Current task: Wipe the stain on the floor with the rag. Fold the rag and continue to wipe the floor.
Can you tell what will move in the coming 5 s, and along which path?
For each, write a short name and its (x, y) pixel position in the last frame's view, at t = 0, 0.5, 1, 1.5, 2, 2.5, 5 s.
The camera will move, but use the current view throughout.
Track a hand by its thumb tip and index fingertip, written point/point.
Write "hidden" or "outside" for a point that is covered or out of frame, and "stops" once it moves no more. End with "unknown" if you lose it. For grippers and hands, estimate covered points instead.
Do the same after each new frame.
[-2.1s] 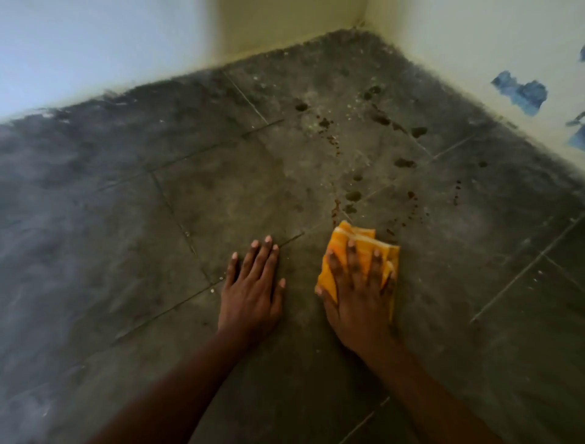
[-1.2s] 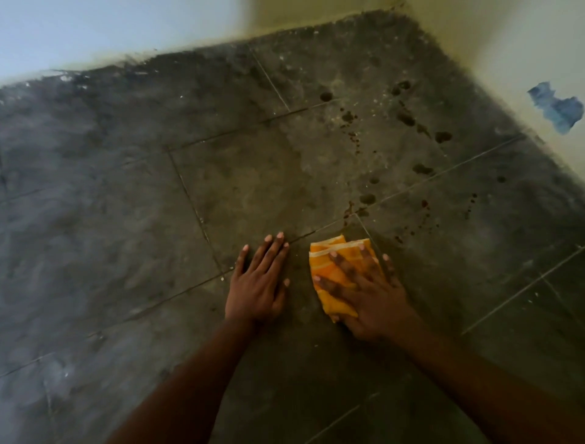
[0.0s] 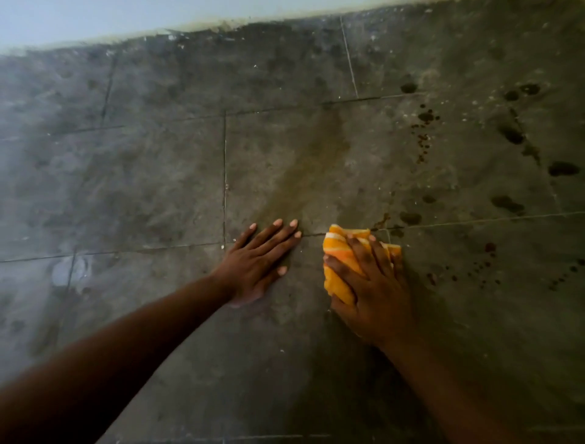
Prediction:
orange striped rag: (358, 264) (357, 255) (345, 304) (359, 317) (329, 341) (325, 338) (496, 385)
left hand: (285, 265)/(296, 231) (289, 265)/(298, 228) (318, 338)/(317, 271) (320, 316)/(337, 321) (305, 266)/(310, 294) (270, 222)/(297, 257) (359, 314)/(349, 277)
right hand: (330, 301)/(326, 259) (335, 291)/(328, 252) (367, 273)/(333, 266) (390, 290)/(342, 293) (364, 319)/(331, 317) (353, 315)/(316, 321) (486, 401)/(493, 339)

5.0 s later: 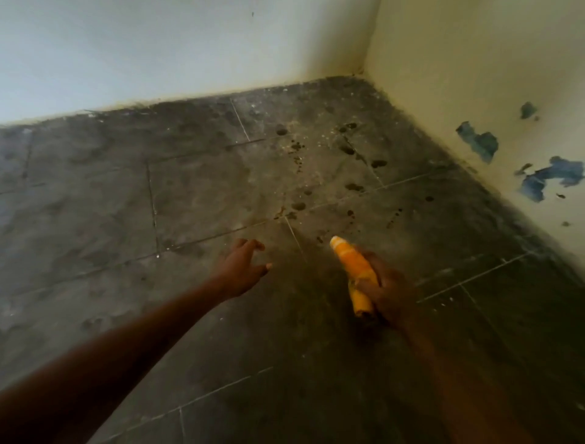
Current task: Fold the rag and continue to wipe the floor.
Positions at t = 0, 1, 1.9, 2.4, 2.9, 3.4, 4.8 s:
orange striped rag: (356, 275) (329, 286) (301, 237) (278, 219) (282, 221) (268, 189) (273, 168)
left hand: (271, 265)/(262, 247) (257, 287)/(257, 247) (240, 206)/(228, 188) (225, 203)/(221, 188) (222, 191)/(213, 177) (224, 171)/(219, 159) (219, 163)/(214, 153)
right hand: (350, 281)/(351, 252) (304, 297)/(296, 266) (276, 249)/(278, 220) (259, 236)/(254, 208) (259, 231)/(257, 205) (250, 201)/(243, 176) (257, 182)/(254, 160)

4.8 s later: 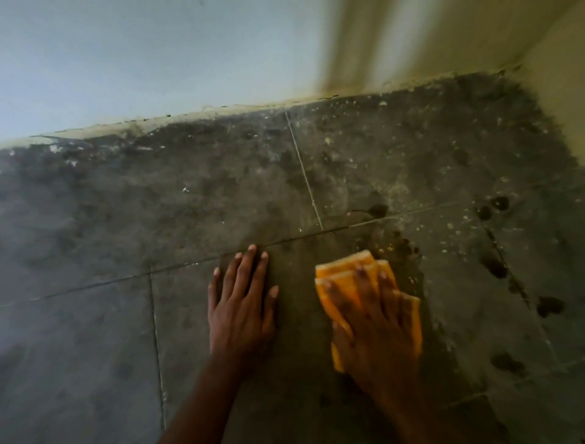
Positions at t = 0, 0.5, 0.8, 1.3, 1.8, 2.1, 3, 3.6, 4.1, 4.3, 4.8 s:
orange striped rag: (367, 309) (337, 259) (320, 183) (295, 166) (311, 164) (366, 130) (410, 111) (399, 117) (414, 138) (456, 123) (471, 154)
left hand: (273, 289)/(262, 255) (246, 194)/(241, 169) (243, 196)/(233, 168) (245, 198)/(235, 170) (248, 194)/(237, 165) (296, 153)/(289, 125) (307, 156)/(300, 129) (307, 153)/(299, 126) (308, 153)/(299, 128) (307, 154)/(300, 129) (310, 151)/(301, 125)
right hand: (336, 328)/(333, 284) (310, 280)/(302, 239) (285, 189)/(292, 159) (268, 180)/(265, 149) (294, 183)/(280, 153) (334, 126)/(349, 97) (378, 102)/(403, 80) (372, 127)/(382, 100) (389, 154)/(396, 123) (430, 127)/(448, 99) (441, 147)/(470, 125)

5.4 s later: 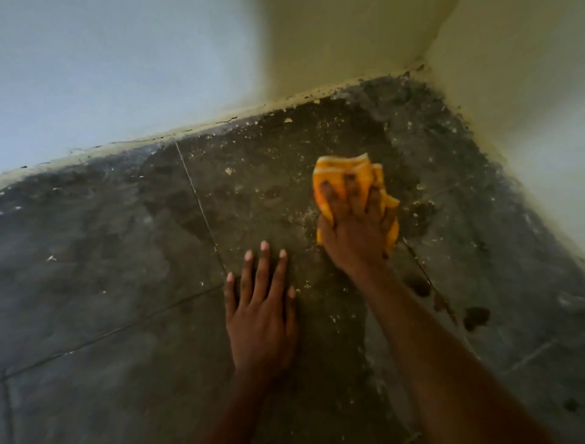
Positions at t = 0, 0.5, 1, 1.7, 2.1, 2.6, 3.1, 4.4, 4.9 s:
orange striped rag: (355, 201) (365, 239) (417, 310) (412, 325) (431, 319) (434, 341) (467, 419) outside outside
left hand: (289, 289)/(280, 251) (289, 285)/(279, 248) (289, 284)/(279, 245) (299, 283)/(287, 245) (348, 415)/(332, 355) (346, 408)/(333, 354) outside/(332, 381) outside outside
right hand: (322, 216)/(331, 179) (336, 263)/(335, 223) (390, 333)/(389, 291) (377, 341)/(373, 304) (392, 323)/(396, 287) (397, 349)/(401, 312) outside/(430, 395) outside outside

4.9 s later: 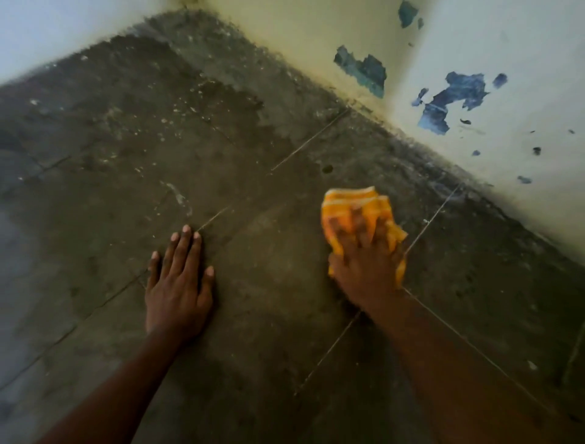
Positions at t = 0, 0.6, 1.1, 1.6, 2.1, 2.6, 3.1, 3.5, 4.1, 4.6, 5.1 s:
orange striped rag: (361, 233) (358, 215) (353, 195) (382, 176) (381, 160) (362, 150) (354, 137) (361, 149) (341, 129) (327, 109) (318, 110)
left hand: (208, 268)/(194, 234) (258, 223)/(258, 197) (259, 223)/(258, 195) (258, 223)/(257, 194) (259, 222)/(258, 194) (258, 224)/(258, 195) (259, 223)/(258, 195) (257, 224)/(256, 195) (258, 226)/(256, 198) (257, 222)/(258, 203) (248, 158)/(250, 137)
right hand: (330, 258)/(332, 220) (329, 240)/(335, 209) (320, 216)/(329, 189) (342, 189)/(360, 164) (341, 166)/(372, 143) (324, 159)/(354, 135) (315, 138)/(347, 123) (325, 153)/(357, 135) (307, 136)/(331, 115) (296, 118)/(318, 100) (281, 124)/(305, 100)

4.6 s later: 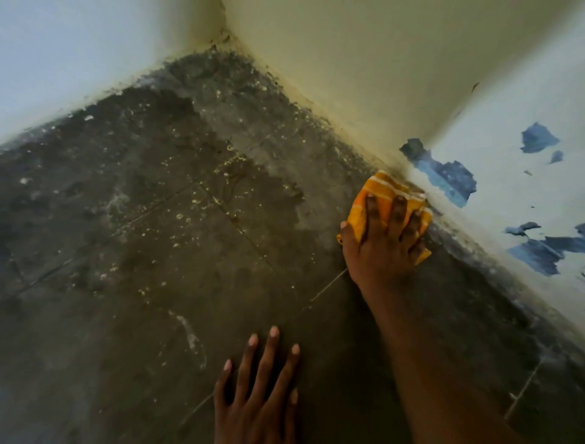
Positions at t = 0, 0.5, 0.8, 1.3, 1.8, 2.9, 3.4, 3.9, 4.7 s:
orange striped rag: (387, 218) (375, 218) (412, 229) (408, 229) (352, 212) (311, 147) (282, 123) (268, 110) (212, 100)
left hand: (290, 385)/(290, 346) (282, 281)/(285, 247) (280, 252)/(276, 217) (258, 222)/(249, 188) (206, 176)/(200, 149) (188, 170)/(168, 141) (187, 168)/(169, 142) (183, 169)/(163, 145) (184, 170)/(158, 146)
right hand: (345, 225)/(374, 198) (325, 229)/(359, 200) (369, 238)/(407, 210) (362, 228)/(415, 211) (306, 227)/(336, 192) (276, 158)/(297, 135) (249, 134)/(269, 110) (236, 116)/(257, 93) (199, 126)/(189, 99)

